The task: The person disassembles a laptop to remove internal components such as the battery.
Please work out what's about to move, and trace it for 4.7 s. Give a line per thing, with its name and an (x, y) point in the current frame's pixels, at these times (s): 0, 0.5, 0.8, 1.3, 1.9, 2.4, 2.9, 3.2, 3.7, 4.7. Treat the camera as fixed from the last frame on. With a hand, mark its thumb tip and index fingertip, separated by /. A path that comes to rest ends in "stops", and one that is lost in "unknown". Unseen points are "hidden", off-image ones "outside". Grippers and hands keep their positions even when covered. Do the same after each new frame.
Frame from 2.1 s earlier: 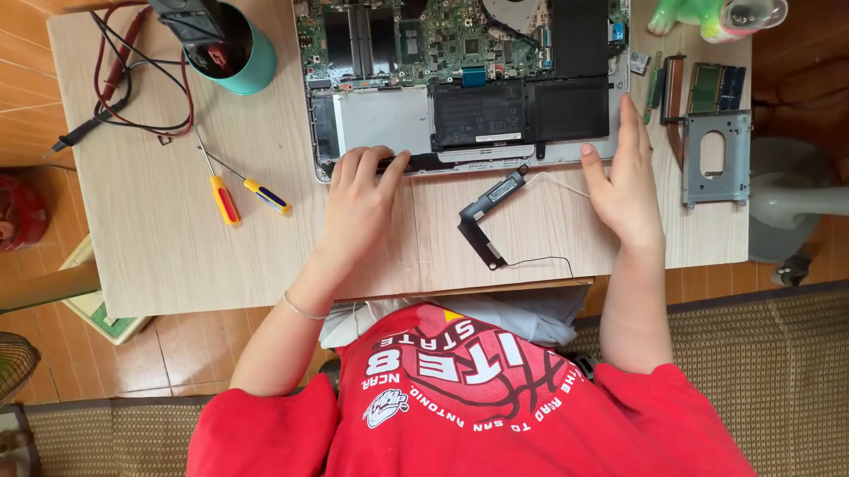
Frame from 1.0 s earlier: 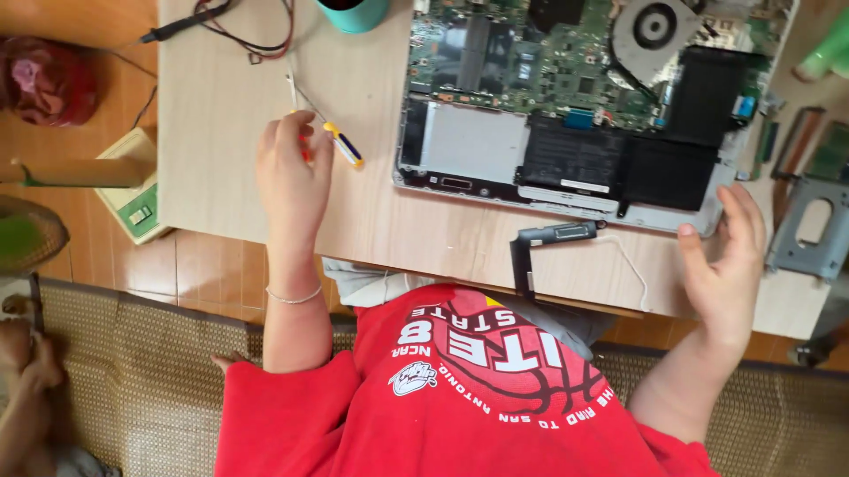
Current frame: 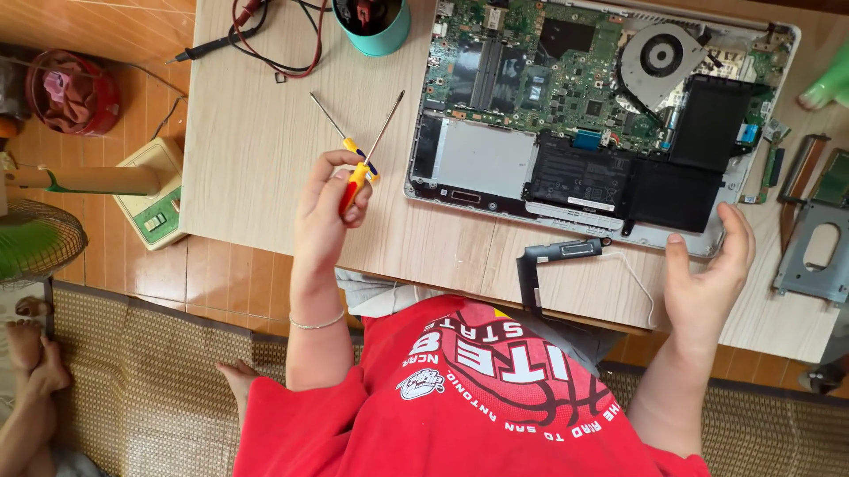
yellow and red screwdriver: (357, 180) (387, 131) (403, 82) (395, 89) stops
yellow and blue screwdriver: (353, 148) (353, 148) (353, 148) (353, 148) (334, 176) (507, 256) (526, 269) (549, 289) (553, 289) (535, 241)
black L-shaped speaker with wires: (550, 253) (550, 253) (550, 253) (550, 253) (550, 253) (550, 253) (552, 264) (569, 276) (579, 270) (631, 275)
left hand: (343, 177)/(357, 162) (386, 143)/(383, 125) (401, 105)/(407, 85) (370, 115)/(355, 96) (336, 177)/(331, 162) (523, 267)/(514, 248) (544, 282)/(530, 261) (570, 298)/(558, 280) (575, 297)/(570, 285) (531, 257)/(535, 236)
right hand: (676, 237)/(718, 212) (662, 237)/(698, 212) (660, 241)/(696, 216) (643, 255)/(688, 216) (630, 262)/(670, 224) (651, 253)/(667, 244) (561, 287)/(555, 271) (574, 290)/(574, 284) (578, 290)/(586, 275) (629, 279)/(636, 258)

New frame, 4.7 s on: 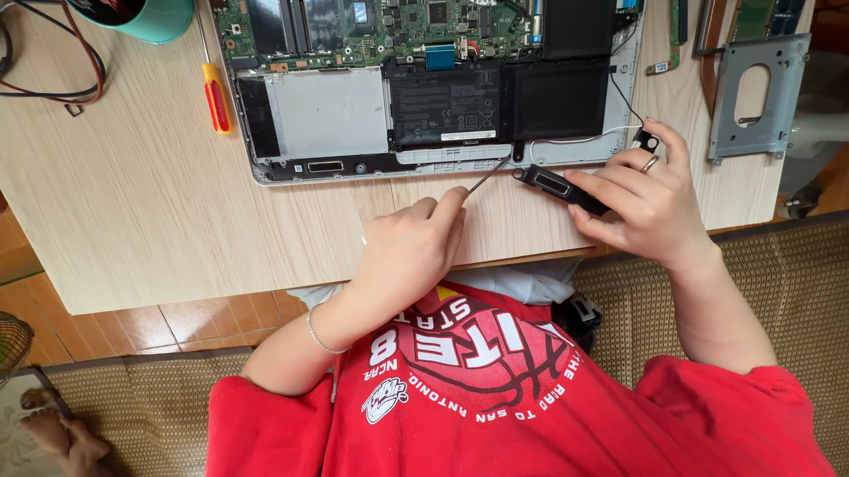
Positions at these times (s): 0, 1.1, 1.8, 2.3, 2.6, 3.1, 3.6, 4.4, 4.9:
yellow and blue screwdriver: (463, 197) (455, 188) (461, 188) (462, 189) (467, 188) (487, 168) (482, 172) (470, 182) (471, 184)
black L-shaped speaker with wires: (577, 196) (567, 193) (577, 170) stops
left hand: (462, 218)/(459, 194) (462, 194)/(464, 176) (463, 191)/(467, 176) (465, 193)/(467, 176) (465, 198)/(470, 179) (466, 191)/(474, 175) (463, 193)/(469, 177) (466, 188)/(469, 173) (468, 180)/(470, 168)
right hand: (576, 202)/(576, 178) (555, 199)/(549, 150) (570, 179)/(582, 151) (576, 183)/(589, 154) (577, 182)/(590, 155) (574, 184)/(589, 161) (576, 181)/(583, 155) (576, 181)/(576, 152) (576, 180)/(576, 150)

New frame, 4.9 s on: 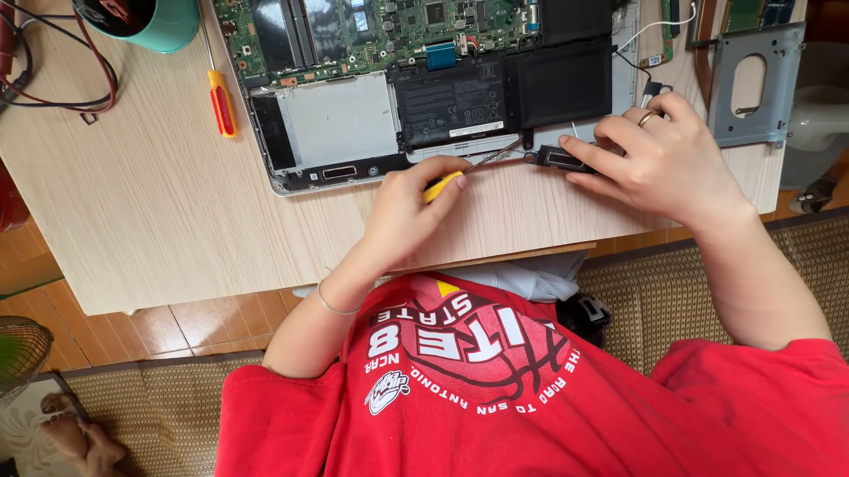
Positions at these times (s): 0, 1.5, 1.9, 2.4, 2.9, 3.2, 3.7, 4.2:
yellow and blue screwdriver: (446, 184) (443, 181) (447, 182) (472, 193) (468, 199) (467, 197) (468, 183) (453, 155)
black L-shaped speaker with wires: (576, 162) (587, 137) stops
left hand: (462, 179)/(465, 166) (461, 179)/(464, 165) (464, 180)/(466, 165) (474, 202)/(475, 183) (469, 213)/(485, 176) (472, 208)/(488, 174) (462, 201)/(469, 175) (445, 174)/(449, 150)
right hand: (574, 173)/(571, 143) (577, 157)/(571, 141) (580, 155)/(569, 143) (579, 160)/(568, 148) (575, 159)/(573, 149) (581, 156)/(569, 148) (563, 160)/(559, 134) (558, 165)/(547, 140)

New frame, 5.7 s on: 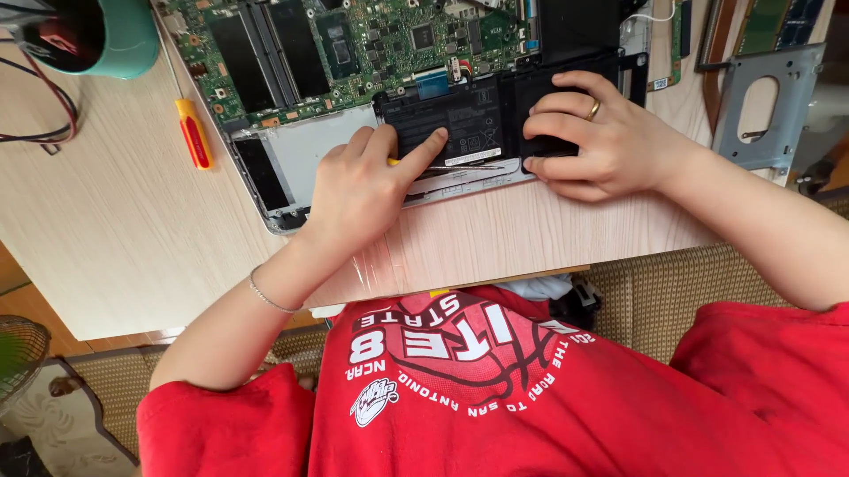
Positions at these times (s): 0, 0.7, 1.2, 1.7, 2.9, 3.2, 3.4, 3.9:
yellow and blue screwdriver: (397, 163) (261, 237) (255, 226) (352, 254) (465, 226) (427, 247) (441, 239) (454, 228)
black L-shaped speaker with wires: (568, 156) (567, 193) stops
opened silver laptop: (418, 60) (418, 60) (412, 82) (407, 77) stops
left hand: (401, 170)/(440, 132) (269, 222)/(249, 197) (260, 211)/(241, 189) (347, 233)/(348, 195) (463, 211)/(490, 170) (435, 238)/(450, 191) (446, 250)/(448, 214) (444, 245)/(451, 221)
right hand: (548, 175)/(539, 167) (650, 153)/(678, 118) (639, 166)/(667, 137) (615, 168)/(627, 144) (589, 170)/(607, 124) (567, 171)/(606, 130) (563, 170)/(607, 131) (569, 166)/(613, 125)

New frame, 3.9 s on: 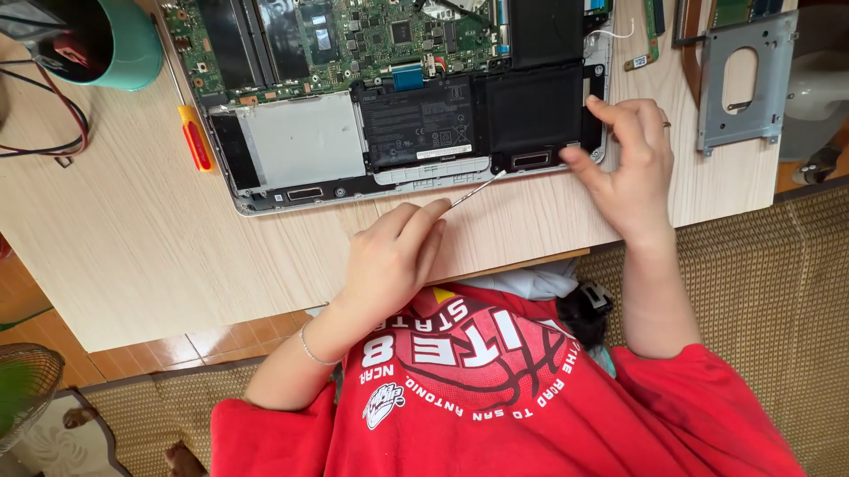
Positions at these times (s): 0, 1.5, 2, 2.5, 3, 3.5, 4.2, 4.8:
yellow and blue screwdriver: (446, 209) (396, 237) (390, 235) (389, 243) (395, 240) (392, 244) (413, 255) (402, 250)
small clear screw container: hidden hidden hidden hidden hidden hidden outside (517, 50)
left hand: (437, 227)/(443, 203) (402, 248)/(411, 222) (399, 247)/(410, 215) (404, 239)/(409, 215) (400, 242)/(411, 216) (402, 242)/(410, 216) (409, 241)/(409, 225) (418, 237)/(419, 215)
right hand: (557, 152)/(596, 111) (530, 192)/(529, 167) (557, 185)/(561, 159) (566, 156)/(582, 119) (558, 156)/(577, 117) (570, 155)/(587, 116) outside (543, 64)/(545, 45)

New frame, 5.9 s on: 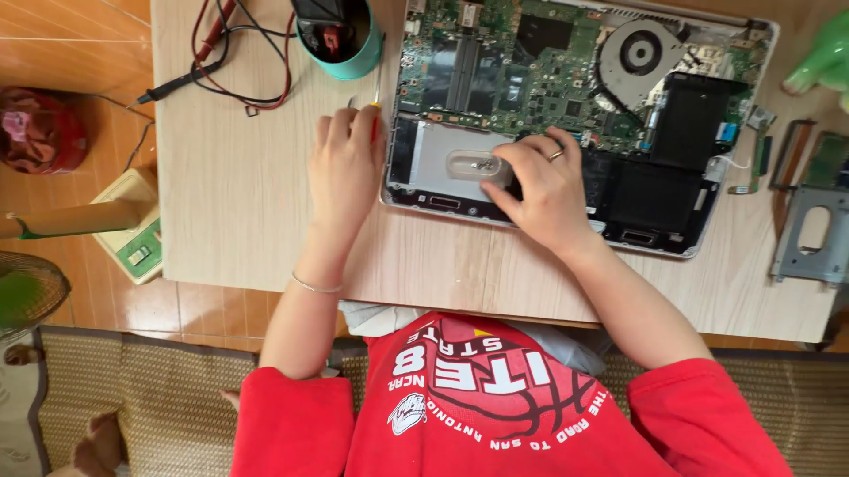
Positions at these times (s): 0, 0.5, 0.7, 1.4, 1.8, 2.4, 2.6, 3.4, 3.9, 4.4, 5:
yellow and red screwdriver: (375, 122) (340, 157) (357, 182) (397, 185) (418, 185) (422, 189) (415, 185) (536, 194) (542, 197) (541, 204) (612, 226)
small clear screw container: (475, 166) (478, 148) stops
left hand: (379, 134)/(373, 111) (343, 159)/(333, 141) (364, 182)/(346, 176) (408, 197)/(391, 180) (431, 191)/(413, 179) (436, 198)/(417, 182) (419, 198)/(404, 182) (510, 207)/(502, 195) (517, 209)/(509, 197) (517, 216)/(509, 202) (579, 242)/(566, 223)
right hand: (487, 184)/(497, 154) (478, 192)/(498, 136) (498, 194)/(512, 149) (489, 189)/(499, 154) (487, 190)/(504, 156) (486, 191)/(500, 158) (491, 194)/(507, 157) (609, 234)/(625, 201) (608, 231)/(623, 201) (608, 234)/(622, 203) (610, 233)/(622, 208)

